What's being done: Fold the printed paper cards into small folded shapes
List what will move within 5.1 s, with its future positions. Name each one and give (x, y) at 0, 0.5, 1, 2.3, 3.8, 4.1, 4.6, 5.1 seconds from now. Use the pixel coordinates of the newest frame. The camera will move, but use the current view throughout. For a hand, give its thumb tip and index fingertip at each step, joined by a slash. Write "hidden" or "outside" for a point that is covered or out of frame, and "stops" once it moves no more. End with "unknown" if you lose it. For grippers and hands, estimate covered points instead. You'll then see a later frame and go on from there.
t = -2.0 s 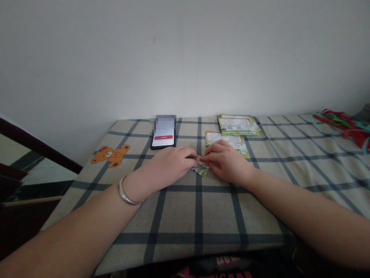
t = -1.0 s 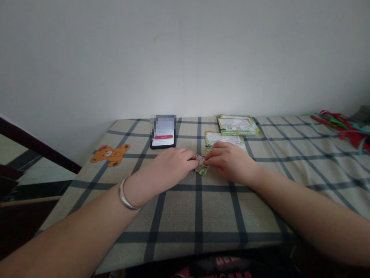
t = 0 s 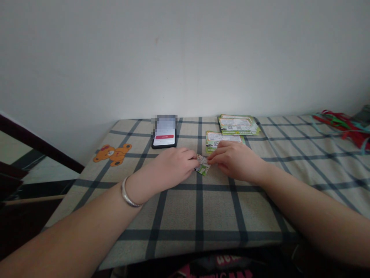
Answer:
right hand: (217, 164)/(208, 167) (218, 163)/(210, 167) (220, 163)/(209, 166) (216, 160)/(211, 161) (211, 167)/(208, 168) (211, 170)/(208, 168) (211, 167)/(204, 163) (210, 171)/(203, 164)

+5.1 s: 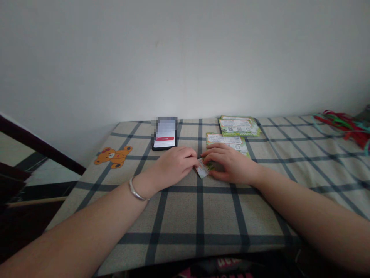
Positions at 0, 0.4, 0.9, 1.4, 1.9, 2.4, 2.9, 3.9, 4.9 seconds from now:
left hand: (194, 164)/(199, 168) (197, 175)/(199, 168) (193, 168)/(193, 169) (193, 169)/(193, 169) (195, 166)/(193, 170) (199, 169)/(192, 173) (198, 165)/(192, 170) (199, 167)/(200, 166) (201, 169)/(203, 166)
right hand: (210, 173)/(203, 166) (207, 173)/(202, 160) (210, 174)/(204, 162) (212, 168)/(208, 166) (212, 165)/(211, 166) (214, 166)/(210, 167) (207, 164)/(208, 163) (205, 163)/(207, 163) (210, 167)/(206, 169)

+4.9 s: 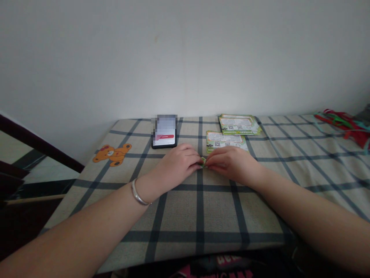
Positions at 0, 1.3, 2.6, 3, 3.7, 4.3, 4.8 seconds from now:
left hand: (202, 168)/(203, 165) (198, 164)/(201, 165) (196, 166)/(201, 167) (198, 168)/(202, 168) (194, 168)/(201, 170) (192, 168)/(198, 169) (192, 169)/(197, 171)
right hand: (210, 166)/(206, 167) (210, 164)/(205, 165) (211, 166)/(209, 168) (213, 165)/(207, 167) (216, 166)/(208, 169) (216, 166)/(210, 169) (217, 165)/(213, 169)

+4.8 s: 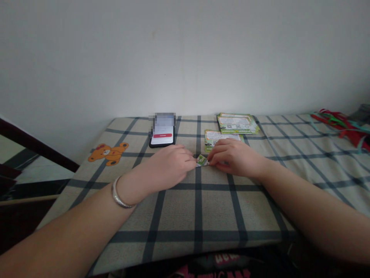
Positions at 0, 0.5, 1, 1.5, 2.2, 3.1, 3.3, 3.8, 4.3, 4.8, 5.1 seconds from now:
left hand: (190, 168)/(196, 170) (186, 167)/(194, 169) (187, 168)/(194, 170) (195, 169)/(196, 169) (196, 166)/(196, 163) (198, 160)/(202, 158) (198, 159)/(204, 153) (196, 157)/(204, 151) (196, 159)/(202, 151) stops
right hand: (216, 164)/(212, 168) (219, 166)/(211, 167) (219, 167)/(212, 169) (217, 166)/(212, 169) (206, 164)/(203, 160) (208, 165)/(206, 166) (207, 164)/(207, 167) (206, 161)/(207, 162) stops

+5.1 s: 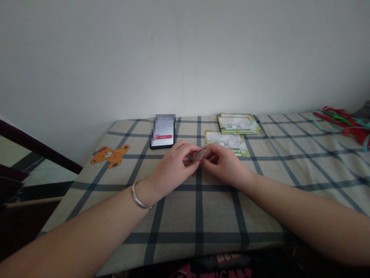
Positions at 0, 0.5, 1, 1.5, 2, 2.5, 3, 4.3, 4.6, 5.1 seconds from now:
small folded green and white printed paper: (199, 155) (199, 154) (200, 155) (200, 157) (199, 158) (199, 163) (199, 164) (199, 153) (198, 153) (200, 156)
left hand: (198, 161)/(202, 154) (197, 160)/(202, 150) (198, 160)/(201, 152) (196, 160)/(198, 152) (196, 160)/(200, 155) (196, 164)/(202, 160) (195, 165)/(199, 162) (197, 158)/(201, 145) (195, 153)/(197, 147) (199, 156)/(199, 154)
right hand: (204, 162)/(205, 161) (204, 159)/(205, 158) (206, 158)/(205, 158) (205, 159)/(201, 156) (206, 158)/(202, 157) (205, 159)/(201, 160) (205, 160)/(202, 163) (204, 158)/(201, 154) (201, 162)/(200, 163) (202, 159)/(203, 160)

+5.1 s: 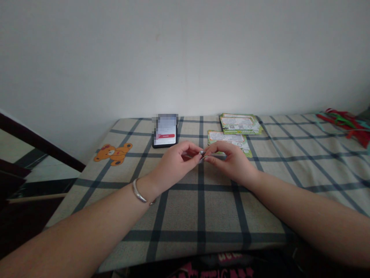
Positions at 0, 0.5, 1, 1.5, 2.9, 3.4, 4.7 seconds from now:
left hand: (202, 156)/(202, 153) (204, 158)/(206, 154) (202, 158)/(203, 157) (200, 157)/(203, 156) (201, 160)/(196, 166) (200, 160)/(195, 164) (199, 159)/(201, 157)

